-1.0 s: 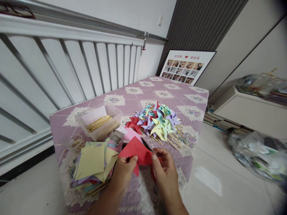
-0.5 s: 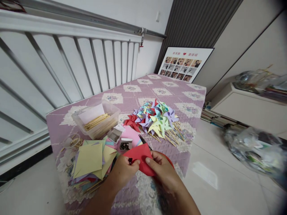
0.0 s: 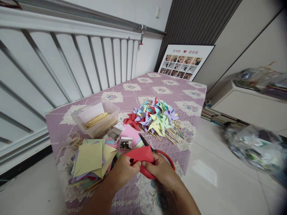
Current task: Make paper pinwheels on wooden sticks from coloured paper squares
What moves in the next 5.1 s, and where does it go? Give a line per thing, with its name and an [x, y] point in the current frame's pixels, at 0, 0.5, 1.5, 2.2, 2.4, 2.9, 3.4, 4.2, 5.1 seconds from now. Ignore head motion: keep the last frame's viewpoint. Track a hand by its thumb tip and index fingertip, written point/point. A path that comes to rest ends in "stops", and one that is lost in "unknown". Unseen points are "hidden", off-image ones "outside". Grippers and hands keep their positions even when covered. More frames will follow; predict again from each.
red paper square: [142, 158] [143, 154] [137, 146] [131, 145] [130, 145] [132, 147] [134, 148] [138, 150] [137, 150]
left hand: [139, 162]/[141, 164] [139, 154]/[140, 154] [134, 149]/[135, 146] [129, 145]/[130, 143] [128, 144]/[128, 142] [130, 146]/[130, 143] [133, 148]/[133, 146] [137, 152]/[138, 150] [135, 153]/[137, 151]
right hand: [141, 163]/[138, 160] [141, 156]/[139, 154] [135, 149]/[134, 146] [142, 148]/[141, 148] [145, 150]/[146, 150] [139, 160]/[133, 155] [137, 158]/[137, 164] [141, 153]/[143, 161] [138, 153]/[141, 162]

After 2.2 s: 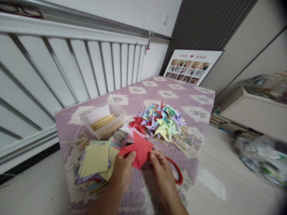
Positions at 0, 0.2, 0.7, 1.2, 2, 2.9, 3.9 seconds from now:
red paper square: [139, 150] [138, 150] [140, 152] [141, 153] [145, 155] [144, 155] [149, 167]
left hand: [137, 149]/[137, 148] [136, 148]/[135, 146] [138, 151]/[138, 147] [141, 153]/[141, 151] [144, 157]/[145, 155] [142, 158]/[144, 156] [145, 165]/[146, 163]
right hand: [149, 153]/[148, 153] [153, 156]/[153, 156] [146, 166]/[141, 160] [145, 163]/[144, 170] [148, 158]/[150, 167] [146, 158]/[148, 168] [162, 170]/[157, 167]

